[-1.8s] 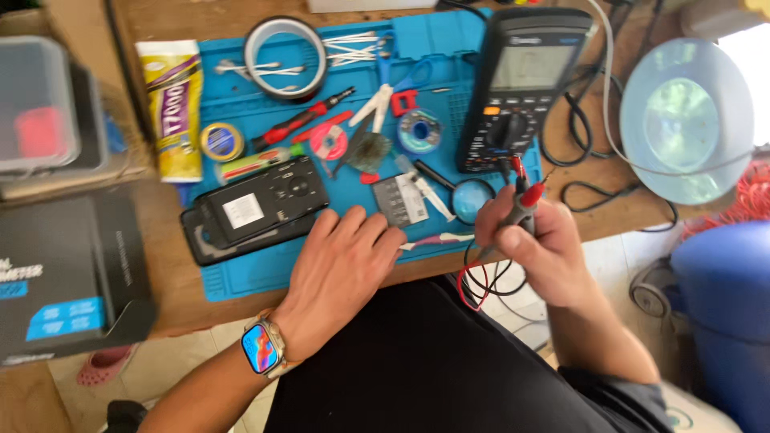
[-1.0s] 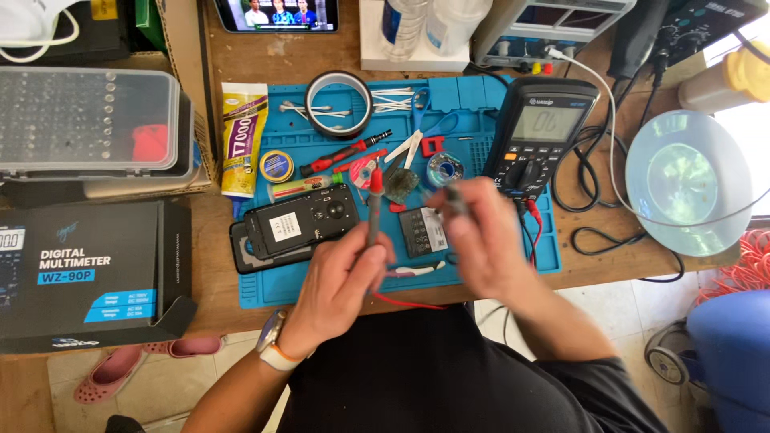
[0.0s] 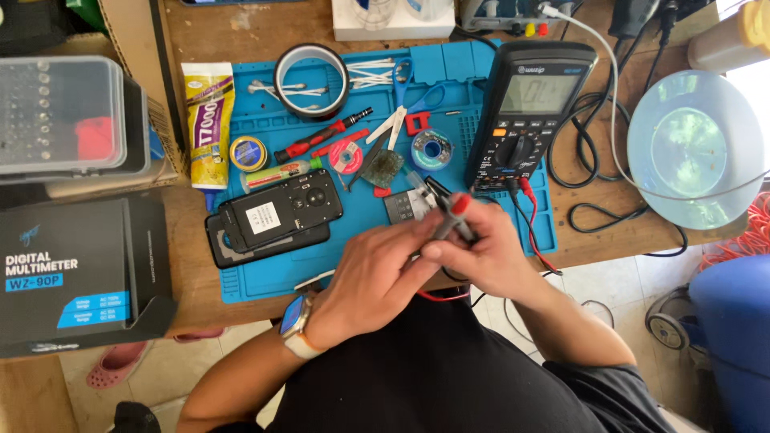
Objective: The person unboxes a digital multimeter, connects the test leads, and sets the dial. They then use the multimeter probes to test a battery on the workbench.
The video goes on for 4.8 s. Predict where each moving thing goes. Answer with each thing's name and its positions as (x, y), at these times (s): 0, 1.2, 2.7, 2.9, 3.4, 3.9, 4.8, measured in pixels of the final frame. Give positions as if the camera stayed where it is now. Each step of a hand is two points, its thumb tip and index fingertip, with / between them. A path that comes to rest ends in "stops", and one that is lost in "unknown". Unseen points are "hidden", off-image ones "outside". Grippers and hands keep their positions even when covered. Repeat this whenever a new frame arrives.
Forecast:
red-tipped multimeter probe: (446, 225) (504, 200) (510, 203) (504, 196) (460, 199) (423, 207) (371, 212)
black-tipped multimeter probe: (455, 216) (495, 193) (500, 199) (494, 192) (443, 197) (416, 194) (368, 217)
flat phone battery: (407, 207) (407, 207) (399, 219) (371, 229) (369, 239) (390, 243) (372, 252)
purple and white toothbrush: (322, 278) (268, 202) (253, 211) stops
left hand: (443, 258)/(433, 259) (271, 213)/(258, 206) (383, 234)/(390, 202) (366, 236)/(370, 228) (359, 220)/(383, 221) (421, 245)/(400, 239) (404, 231)/(416, 208)
right hand: (427, 253)/(427, 228) (511, 205)/(491, 240) (510, 214)/(491, 242) (504, 208)/(482, 228) (451, 206)/(417, 221) (413, 220)/(404, 229) (410, 312)/(397, 315)

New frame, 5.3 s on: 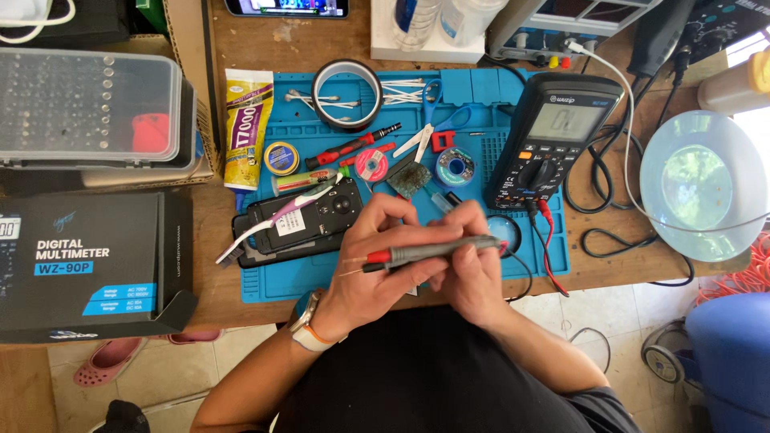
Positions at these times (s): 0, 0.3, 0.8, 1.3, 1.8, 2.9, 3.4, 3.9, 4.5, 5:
red-tipped multimeter probe: (427, 251) (458, 250) (466, 240) (462, 244) (476, 240) (489, 220) (486, 243) (485, 245) (490, 249) (487, 253)
black-tipped multimeter probe: (421, 257) (453, 255) (460, 250) (458, 252) (452, 248) (487, 230) (478, 252) (480, 254) (482, 258) (483, 263)
flat phone battery: (411, 284) (394, 289) (389, 287) (388, 287) (396, 288) (393, 281) (373, 269) (383, 268) (386, 268) (391, 268)
left hand: (443, 266)/(450, 233) (441, 276)/(435, 253) (428, 257)/(425, 243) (421, 254)/(417, 223) (434, 265)/(419, 236) (405, 234)/(416, 209) (365, 205)/(374, 203) (392, 213)/(383, 205) (399, 216)/(387, 206) (409, 218)/(396, 205)
right hand: (473, 255)/(443, 244) (504, 255)/(480, 247) (505, 246)/(486, 238) (474, 260)/(467, 246) (461, 255)/(458, 237) (470, 236)/(457, 218) (459, 258)/(460, 239) (452, 256)/(458, 241) (456, 261)/(461, 248) (446, 262)/(444, 252)

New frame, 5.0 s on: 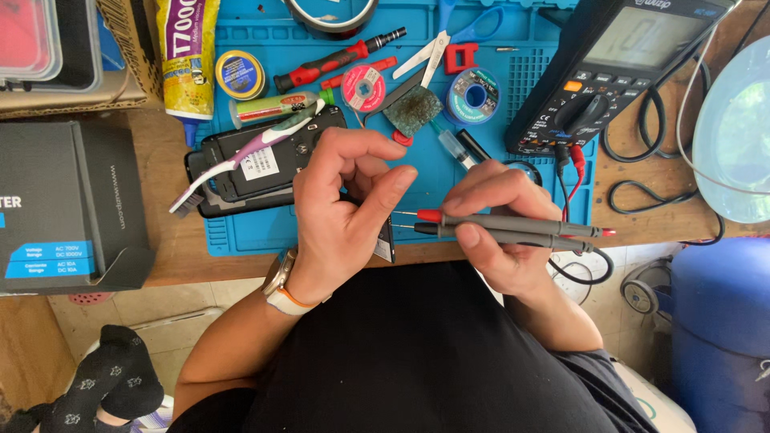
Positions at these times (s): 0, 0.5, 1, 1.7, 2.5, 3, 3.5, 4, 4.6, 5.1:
red-tipped multimeter probe: (511, 224) (518, 219) (516, 211) (508, 236) (529, 234) (509, 240) (518, 248) (527, 268) (506, 278) (489, 276)
black-tipped multimeter probe: (505, 237) (512, 239) (516, 232) (505, 254) (517, 244) (482, 252) (473, 282) (520, 280) (500, 284) (482, 283)
flat phone battery: (385, 238) (388, 246) (390, 253) (385, 250) (377, 259) (353, 261) (355, 268) (373, 272) (385, 249) (387, 247)
left hand: (411, 172)/(394, 154) (425, 184)/(418, 167) (435, 194)/(433, 173) (425, 180)/(420, 162) (445, 234)/(446, 206) (407, 202)/(409, 197) (422, 215)/(420, 215) (448, 244)/(436, 241) (420, 180)/(418, 175) (418, 176)/(419, 166)
right hand: (457, 233)/(455, 216) (463, 237)/(458, 218) (464, 240)/(460, 219) (439, 263)/(455, 231) (462, 244)/(481, 213) (480, 304)/(470, 214) (445, 257)/(474, 223) (468, 271)/(466, 240) (440, 267)/(439, 257) (425, 268)/(434, 248)

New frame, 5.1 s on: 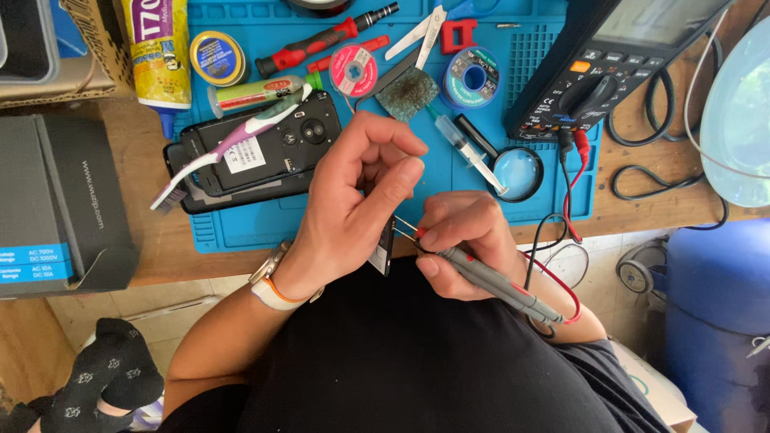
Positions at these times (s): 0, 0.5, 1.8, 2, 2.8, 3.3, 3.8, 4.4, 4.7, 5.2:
red-tipped multimeter probe: (491, 275) (493, 276) (530, 255) (523, 258) (468, 255) (426, 240) (488, 251) (495, 247) (505, 246) (532, 242)
black-tipped multimeter probe: (484, 283) (483, 286) (517, 263) (513, 263) (459, 263) (417, 249) (474, 259) (502, 267) (468, 272) (493, 293)
flat phone battery: (383, 247) (380, 247) (362, 205) (344, 194) (310, 132) (310, 130) (350, 196) (390, 203) (367, 217) (389, 208)
left hand: (415, 170)/(416, 158) (416, 169)/(415, 160) (371, 237)/(386, 225) (351, 209)/(357, 208) (319, 177)/(329, 167) (307, 157)/(316, 145) (361, 197)/(331, 226) (435, 211)/(432, 207) (393, 195)/(403, 200) (434, 226)/(437, 223)
right hand: (424, 267)/(433, 246) (412, 277)/(432, 252) (454, 260)/(461, 233) (448, 258)/(456, 233) (391, 255)/(415, 226) (362, 227)/(384, 199) (432, 258)/(435, 225) (431, 252)/(471, 213) (459, 245)/(443, 218) (477, 265)/(498, 227)

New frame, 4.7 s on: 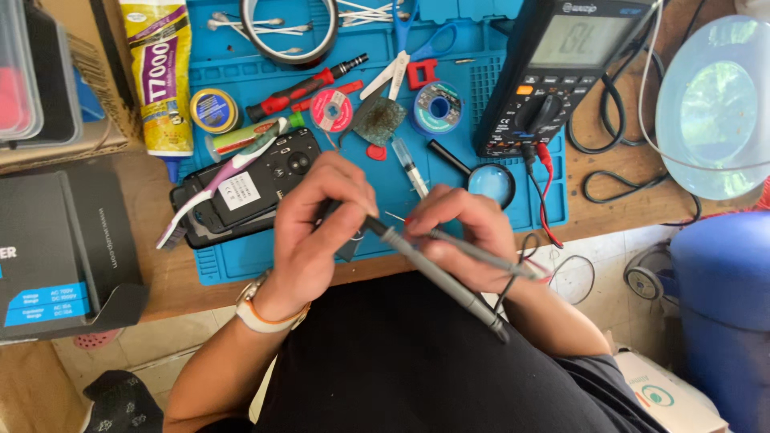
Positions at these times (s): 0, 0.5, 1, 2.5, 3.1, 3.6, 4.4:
red-tipped multimeter probe: (472, 251) (493, 245) (488, 286) (494, 222) (489, 212) (482, 217) (507, 243)
black-tipped multimeter probe: (436, 275) (462, 293) (492, 315) (511, 292) (502, 278) (489, 281) (506, 274)
flat phone battery: (343, 235) (363, 226) (378, 244) (380, 231) (373, 234) (368, 245) (368, 237)
left hand: (363, 213)/(375, 218) (403, 237)/(408, 235) (430, 266)/(423, 254) (423, 247)/(415, 239) (434, 281)/(405, 191) (414, 249)/(396, 217) (421, 258)/(407, 242)
right hand: (430, 254)/(417, 232) (449, 271)/(461, 234) (434, 328)/(453, 281) (486, 276)/(458, 251) (480, 261)/(462, 242) (466, 257)/(447, 243) (440, 282)/(453, 255)

